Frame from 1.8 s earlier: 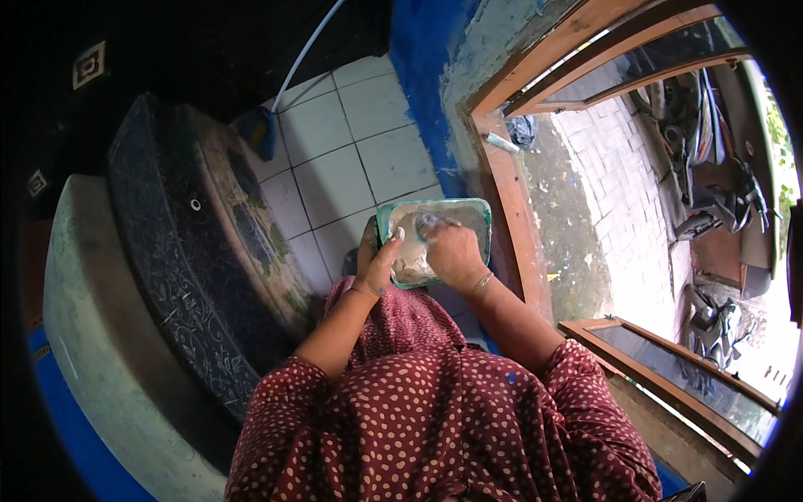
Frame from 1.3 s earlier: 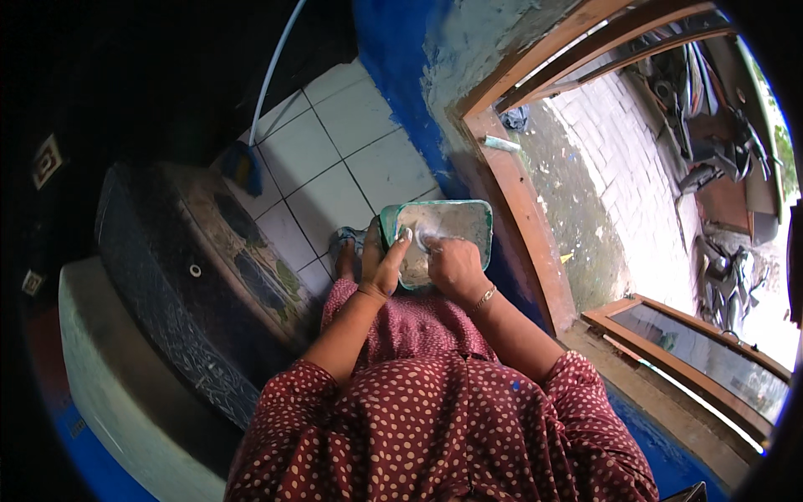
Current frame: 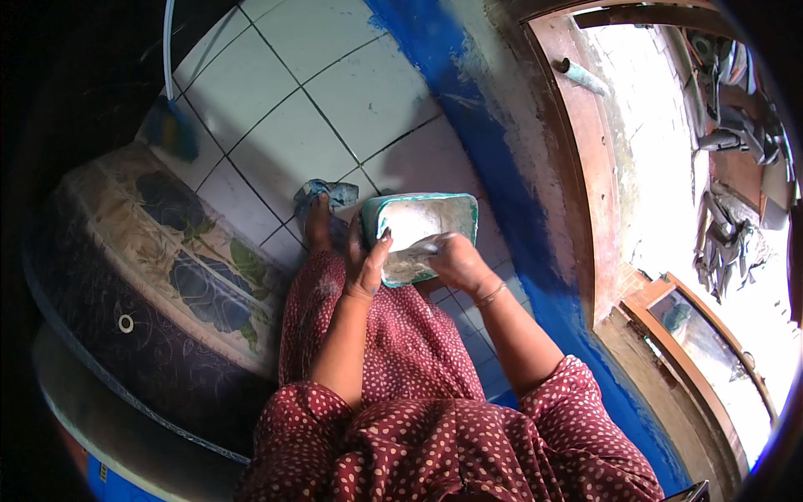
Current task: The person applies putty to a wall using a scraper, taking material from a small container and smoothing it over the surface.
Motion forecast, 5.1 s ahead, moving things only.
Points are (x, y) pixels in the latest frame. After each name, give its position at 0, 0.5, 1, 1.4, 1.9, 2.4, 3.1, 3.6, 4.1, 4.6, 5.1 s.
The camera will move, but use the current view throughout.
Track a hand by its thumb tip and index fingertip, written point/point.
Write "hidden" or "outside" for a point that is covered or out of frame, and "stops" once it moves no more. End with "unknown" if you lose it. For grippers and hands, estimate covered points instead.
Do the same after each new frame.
green plastic putty tub: (419, 236) (388, 210) (401, 218) (388, 203) (390, 196) (393, 196) (398, 204) (400, 218) (412, 220) stops
flat putty-covered scraper: (414, 256) (464, 226) (481, 202) (523, 172) (535, 181) (522, 181) (437, 214) (412, 231) (411, 211) stops
left hand: (388, 233)/(372, 205) (344, 217)/(352, 208) (352, 213)/(346, 199) (354, 206)/(337, 187) (360, 200)/(337, 180) (357, 199)/(338, 179) (364, 225)/(362, 204) (373, 238)/(367, 206) (382, 234)/(377, 206) (370, 233)/(371, 210) (378, 231)/(375, 204)
right hand: (430, 257)/(419, 246) (483, 225)/(467, 212) (508, 207)/(495, 196) (554, 178)/(530, 159) (559, 192)/(550, 176) (541, 185)/(528, 164) (442, 226)/(446, 210) (466, 223)/(474, 209) (496, 184)/(512, 153) (528, 240)/(537, 210) (469, 253)/(474, 229)

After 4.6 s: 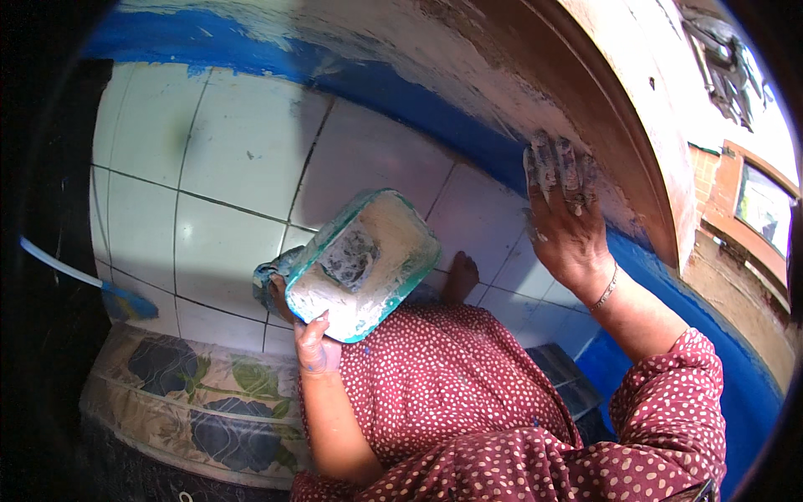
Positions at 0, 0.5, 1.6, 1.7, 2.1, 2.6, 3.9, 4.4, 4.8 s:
green plastic putty tub: (363, 265) (366, 268) (355, 263) (354, 262) (343, 260) stops
flat putty-covered scraper: (350, 255) (353, 261) (349, 257) (350, 257) (347, 271) (346, 268) (366, 224) (366, 249) (374, 247)
left hand: (322, 321)/(314, 284) (327, 315)/(311, 278) (337, 310)/(298, 273) (335, 310)/(298, 273) (324, 309)/(297, 274) (327, 310)/(296, 274) (328, 306)/(296, 274) (320, 307)/(292, 278) (327, 307)/(296, 277)
right hand: (543, 213)/(532, 159) (456, 293)/(442, 254) (338, 268)/(354, 231) (343, 267)/(356, 234) (375, 272)/(368, 249) (384, 278)/(370, 244) (347, 241)/(354, 220) (374, 254)/(382, 242) (384, 262)/(380, 240)

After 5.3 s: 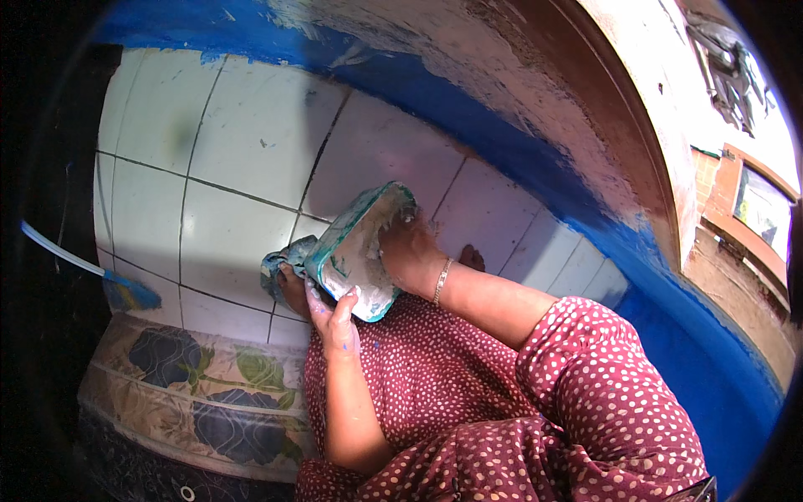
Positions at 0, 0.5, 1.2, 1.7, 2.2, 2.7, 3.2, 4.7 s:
green plastic putty tub: (364, 251) (370, 247) (372, 249) (367, 243) (367, 240) (366, 239) (367, 240) (347, 245)
flat putty-covered scraper: (395, 226) (387, 238) (513, 97) (472, 106) (505, 104) (504, 110) (495, 96) (427, 90)
left hand: (353, 296)/(313, 260) (346, 296)/(320, 261) (344, 294)/(324, 262) (338, 286)/(319, 253) (338, 282)/(319, 248) (337, 282)/(316, 248) (334, 282)/(316, 249) (325, 282)/(309, 246)
right hand: (389, 251)/(388, 229) (407, 253)/(397, 240) (506, 135)/(515, 97) (483, 114)/(487, 97) (496, 138)/(507, 110) (503, 153)/(508, 125) (486, 136)/(490, 113) (430, 118)/(431, 90)

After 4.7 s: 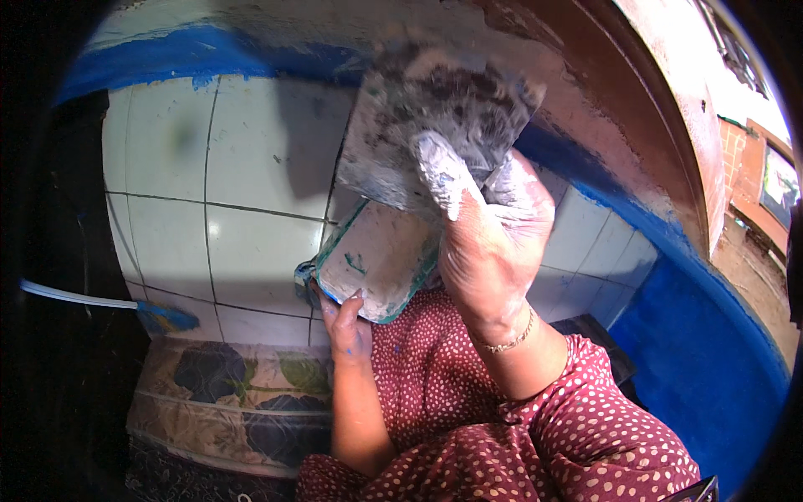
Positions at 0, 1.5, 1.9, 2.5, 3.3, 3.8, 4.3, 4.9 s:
green plastic putty tub: (375, 257) (382, 260) (393, 267) (409, 247) (414, 247) (405, 263) (404, 257) (421, 247)
flat putty-covered scraper: (433, 125) (543, 201) (542, 172) (571, 162) (589, 202) (527, 156) (568, 222) (617, 226)
left hand: (358, 298)/(338, 261) (372, 293)/(352, 260) (377, 294)/(359, 257) (380, 292)/(362, 256) (389, 291)/(368, 255) stops
right hand: (440, 162)/(438, 123) (546, 238)/(559, 203) (570, 179)/(550, 156) (579, 204)/(582, 172) (601, 232)/(598, 202) (531, 192)/(539, 162) (586, 259)/(600, 222) (636, 243)/(641, 224)

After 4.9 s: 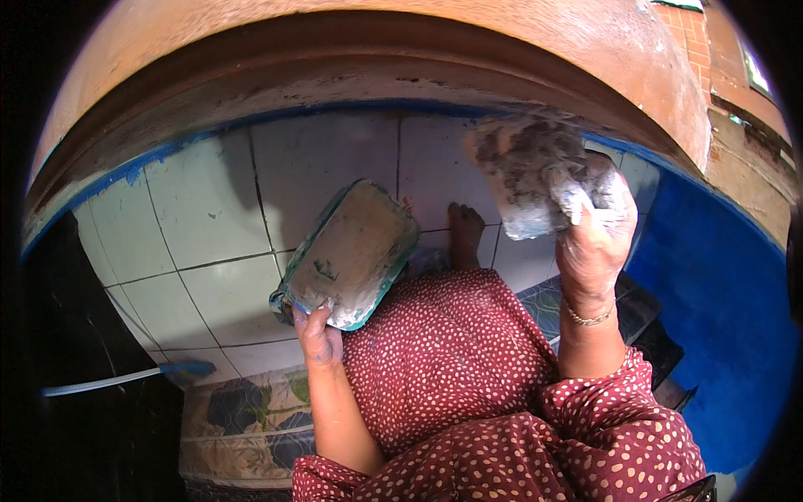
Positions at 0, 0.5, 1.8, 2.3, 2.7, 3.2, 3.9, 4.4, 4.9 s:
green plastic putty tub: (348, 255) (347, 255) (325, 257) (336, 249) (300, 274) (313, 263) (344, 262) (332, 278) (344, 260)
flat putty-covered scraper: (529, 173) (608, 207) (226, 212) (65, 273) (121, 234) (184, 167) (366, 150) (139, 210) (303, 187)
left hand: (327, 307)/(307, 275) (324, 309)/(304, 276) (316, 308)/(294, 278) (316, 292)/(289, 288) (297, 321)/(277, 291) (306, 314)/(286, 283) (326, 314)/(303, 280) stops
right hand: (565, 190)/(569, 160) (620, 215)/(622, 204) (238, 234)/(231, 205) (81, 273)/(66, 272) (133, 245)/(128, 240) (201, 202)/(200, 172) (379, 189)/(393, 173) (165, 224)/(148, 206) (333, 225)/(327, 200)

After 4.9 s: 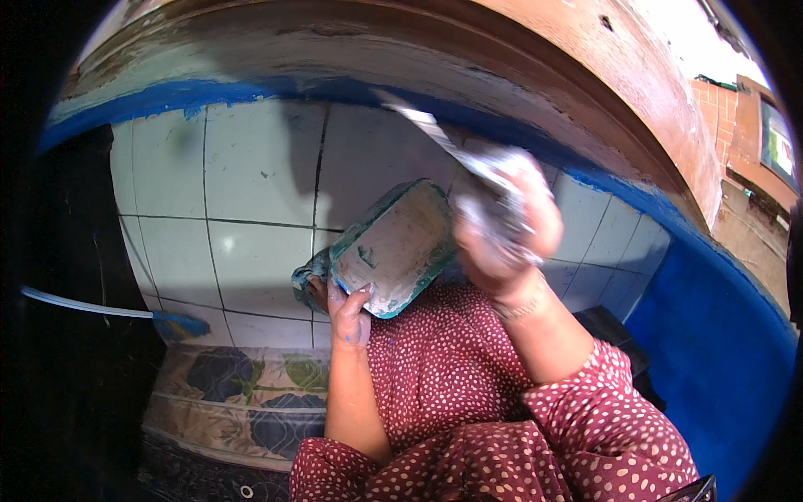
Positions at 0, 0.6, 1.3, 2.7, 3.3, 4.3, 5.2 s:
green plastic putty tub: (395, 247) (401, 249) (395, 250) (514, 325) (406, 283) (458, 262) (458, 262)
flat putty-covered scraper: (452, 153) (618, 205) (609, 208) (625, 357) (416, 305) (460, 307) (497, 315)
blue patterned rag: (310, 276) (310, 276) (310, 276) hidden hidden (335, 272) (473, 212)
left hand: (367, 291)/(349, 257) (368, 290)/(352, 254) (363, 293)/(346, 257) (457, 328)/(441, 259) (385, 258)/(368, 219) (324, 259)/(319, 233) unknown
right hand: (460, 192)/(476, 168) (624, 221)/(628, 212) (615, 217)/(620, 215) (626, 400)/(627, 360) (417, 319)/(429, 309) (450, 325)/(450, 320) (492, 343)/(495, 331)

